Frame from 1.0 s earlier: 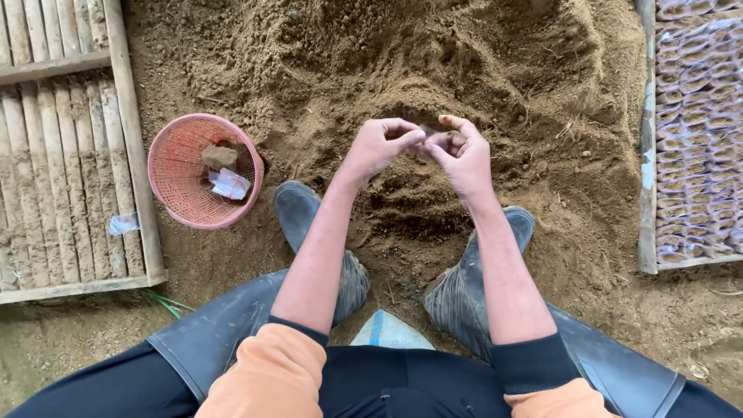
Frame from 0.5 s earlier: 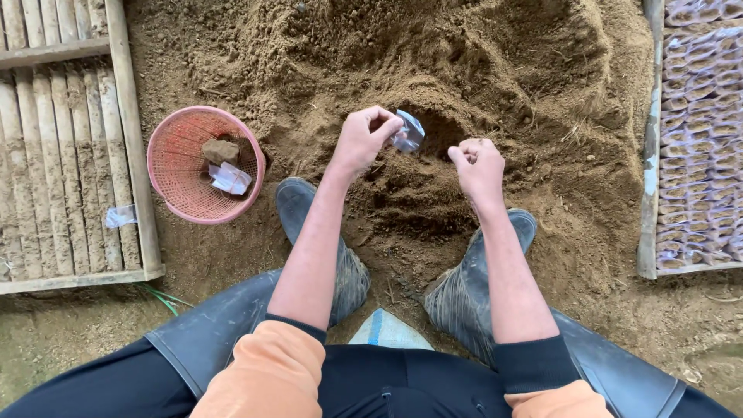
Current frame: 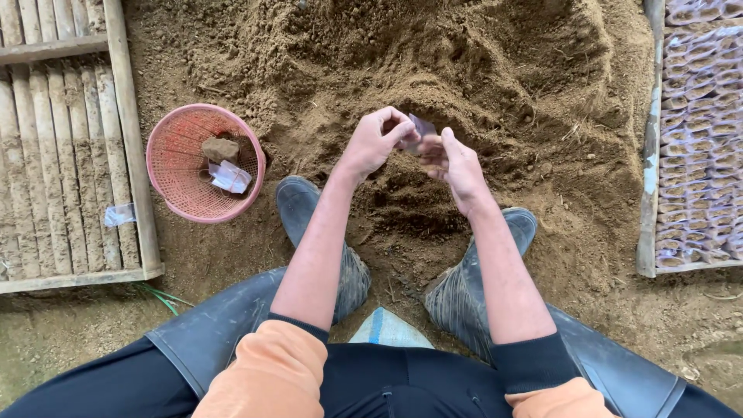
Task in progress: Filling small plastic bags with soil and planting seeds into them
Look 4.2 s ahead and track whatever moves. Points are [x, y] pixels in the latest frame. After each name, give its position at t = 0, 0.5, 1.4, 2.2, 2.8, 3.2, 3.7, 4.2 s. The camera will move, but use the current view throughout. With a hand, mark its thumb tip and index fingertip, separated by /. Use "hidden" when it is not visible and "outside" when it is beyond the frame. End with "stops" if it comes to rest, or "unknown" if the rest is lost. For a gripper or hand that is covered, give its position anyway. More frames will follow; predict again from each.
left hand: [413, 122]/[412, 125] [423, 120]/[423, 129] [383, 93]/[401, 103] [416, 105]/[413, 108] [409, 111]/[399, 97] [409, 108]/[404, 101] [426, 123]/[426, 135] [396, 92]/[412, 99]
right hand: [445, 131]/[426, 141] [428, 134]/[426, 138] [429, 135]/[428, 134] [430, 133]/[431, 132] [433, 134]/[430, 135] [437, 134]/[434, 134] [427, 132]/[425, 137] [435, 130]/[432, 133]

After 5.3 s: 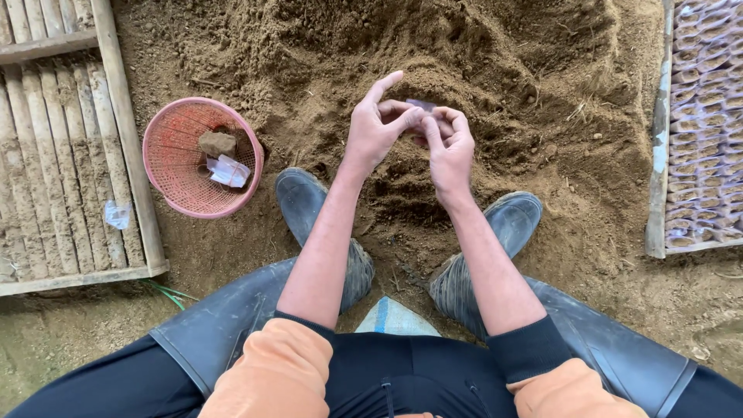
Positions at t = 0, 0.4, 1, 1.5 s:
small clear plastic bag: [419, 111] [413, 116] [397, 117] [424, 119]
left hand: [422, 114]/[401, 73] [412, 111]/[402, 81] [393, 98]/[392, 73] [426, 100]/[434, 105]
right hand: [424, 121]/[429, 113] [399, 136]/[418, 110] [390, 181]/[422, 136] [432, 163]/[423, 148]

